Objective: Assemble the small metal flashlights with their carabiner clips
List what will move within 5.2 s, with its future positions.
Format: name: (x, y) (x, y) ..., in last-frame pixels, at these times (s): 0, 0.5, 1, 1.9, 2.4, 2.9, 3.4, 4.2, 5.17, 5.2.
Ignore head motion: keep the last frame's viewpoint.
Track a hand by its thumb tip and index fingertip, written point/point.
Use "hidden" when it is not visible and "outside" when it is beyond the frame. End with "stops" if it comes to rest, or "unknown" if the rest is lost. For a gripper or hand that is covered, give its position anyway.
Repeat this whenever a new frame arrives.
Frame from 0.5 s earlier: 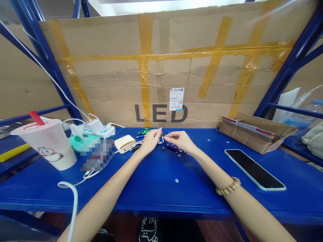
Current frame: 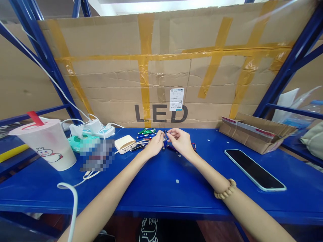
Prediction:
silver flashlight body: (164, 138) (163, 136) hidden hidden hidden (173, 141) (164, 135) (165, 136) (162, 140) (163, 140)
flashlight cap with carabiner clip: (166, 136) (167, 138) (166, 137) (164, 136) (167, 134) (173, 125) (171, 130) (182, 145) hidden hidden
left hand: (164, 133)/(164, 136) (164, 128)/(160, 136) (163, 132)/(162, 136) (162, 128)/(163, 137) (164, 131)/(164, 138) (176, 140)/(176, 144) (170, 133)/(169, 134) (170, 137)/(170, 134) (163, 130)/(166, 140) (162, 129)/(166, 140)
right hand: (167, 134)/(167, 134) (168, 137)/(165, 136) (165, 139)/(161, 135) (166, 135)/(167, 144) (168, 133)/(164, 130) (176, 127)/(173, 123) (174, 130)/(170, 129) (178, 141)/(177, 138) (173, 144)/(174, 142) (173, 144)/(174, 142)

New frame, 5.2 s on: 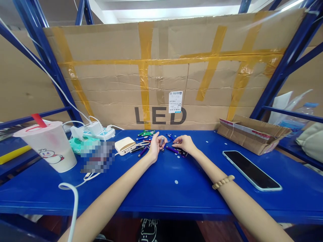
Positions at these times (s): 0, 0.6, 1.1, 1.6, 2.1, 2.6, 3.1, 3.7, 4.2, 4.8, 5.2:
silver flashlight body: (162, 142) (162, 160) (162, 156) (154, 134) (152, 133) (152, 134) (156, 138) (153, 136) (150, 134) hidden hidden
silver button battery: hidden (160, 191) (160, 191) (160, 191) (160, 191) (160, 191) (160, 191) (160, 191) (157, 188) (162, 140) hidden
dark button battery: hidden (154, 164) (154, 164) (154, 164) (154, 164) (144, 166) (158, 142) hidden hidden hidden hidden
left hand: (162, 131)/(165, 142) (159, 130)/(160, 142) (154, 123)/(157, 132) (157, 125)/(159, 129) (160, 131)/(161, 131) (162, 134)/(162, 131) (159, 137)/(162, 138) (162, 139)/(167, 141) (154, 130)/(156, 133) (164, 140)/(164, 144) (166, 140)/(166, 145)
right hand: (172, 146)/(173, 144) (176, 143)/(173, 142) (166, 157)/(163, 156) (159, 151)/(158, 145) (150, 167)/(148, 158) (145, 169)/(141, 165) (158, 144)/(157, 143) (162, 140)/(161, 139) (156, 189)/(152, 187) (163, 140)/(161, 141) (165, 139)/(165, 133)

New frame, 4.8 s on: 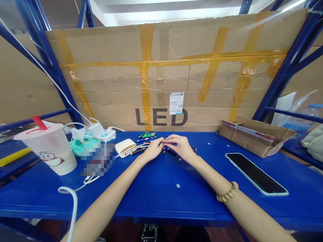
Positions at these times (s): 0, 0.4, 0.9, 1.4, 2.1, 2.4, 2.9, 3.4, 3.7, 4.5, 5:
silver flashlight body: hidden hidden hidden (149, 134) (149, 134) (149, 134) (139, 127) (135, 125) (136, 125) hidden hidden
left hand: (165, 142)/(165, 146) (167, 142)/(167, 147) (167, 143)/(167, 148) (153, 130)/(155, 134) (152, 130)/(154, 134) (153, 130)/(155, 134) (143, 124)/(146, 127) (140, 123)/(142, 125) (141, 123)/(143, 126) (165, 141)/(167, 142) (165, 139)/(165, 143)
right hand: (164, 143)/(162, 144) (166, 142)/(166, 135) (167, 142)/(167, 136) (166, 142)/(164, 138) (157, 153)/(157, 142) (169, 145)/(165, 140) (175, 148)/(169, 145) (172, 150)/(165, 146) (169, 150)/(164, 147) (166, 140)/(160, 135) (168, 137)/(163, 129)

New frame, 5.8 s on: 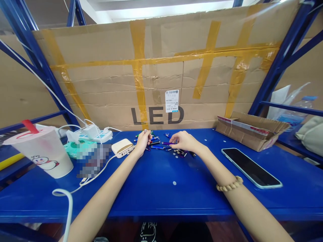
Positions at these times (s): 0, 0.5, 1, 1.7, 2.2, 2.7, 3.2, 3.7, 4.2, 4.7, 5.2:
purple flashlight with carabiner: (169, 143) (174, 136) hidden hidden hidden hidden hidden hidden hidden hidden hidden
left hand: (151, 130)/(150, 135) (152, 130)/(151, 135) (153, 130)/(152, 135) (157, 132)/(155, 139) (159, 133)/(156, 139) (155, 131)/(156, 138) (155, 129)/(155, 139) (164, 135)/(162, 139) (168, 139)/(160, 141) (162, 138)/(160, 139) (153, 132)/(153, 134)
right hand: (172, 146)/(170, 144) (176, 139)/(171, 137) (180, 151)/(180, 149) (180, 158)/(179, 155) (181, 156)/(178, 153) (172, 137)/(173, 137) (174, 145)/(173, 142) (172, 135)/(169, 132) (175, 129)/(173, 126) (178, 143)/(178, 143) (186, 148)/(184, 146)

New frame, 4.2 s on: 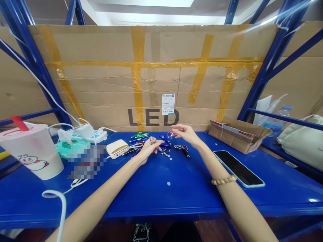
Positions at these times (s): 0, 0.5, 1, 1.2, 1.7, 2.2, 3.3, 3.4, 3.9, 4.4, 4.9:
silver flashlight body: (152, 141) (152, 142) (148, 141) (146, 140) (143, 139) (147, 140) (151, 144) (152, 144) (149, 144) (145, 140) (151, 145)
left hand: (164, 140)/(156, 142) (157, 139)/(156, 140) (149, 133)/(149, 135) (140, 130)/(139, 131) (146, 131)/(145, 134) (147, 131)/(149, 138) (152, 137)/(154, 141) (154, 138)/(154, 144) (152, 135)/(150, 143) (148, 134)/(146, 140) (154, 138)/(153, 146)
right hand: (171, 131)/(168, 128) (173, 145)/(172, 145) (180, 149)/(178, 148) (178, 143)/(177, 142) (172, 155)/(169, 153) (172, 157)/(170, 152) (166, 154)/(165, 154) (167, 153)/(166, 153) (171, 146)/(171, 147) (168, 147)/(168, 146) (171, 148)/(170, 147)

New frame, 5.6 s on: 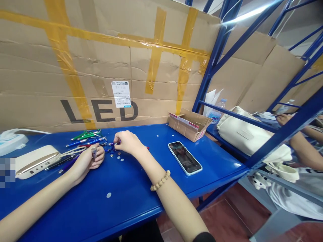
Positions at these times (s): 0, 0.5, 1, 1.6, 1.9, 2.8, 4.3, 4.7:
left hand: (103, 143)/(97, 155) (102, 143)/(96, 155) (103, 143)/(97, 155) (96, 143)/(95, 152) (98, 144)/(95, 154) (96, 141)/(92, 154) (117, 160)/(118, 165) (113, 152)/(116, 147)
right hand: (117, 146)/(115, 144) (115, 143)/(116, 142) (116, 147)/(116, 144) (128, 145)/(128, 142) (132, 140)/(129, 140) (132, 136)/(130, 136) (131, 135)/(127, 134) (116, 137)/(115, 136)

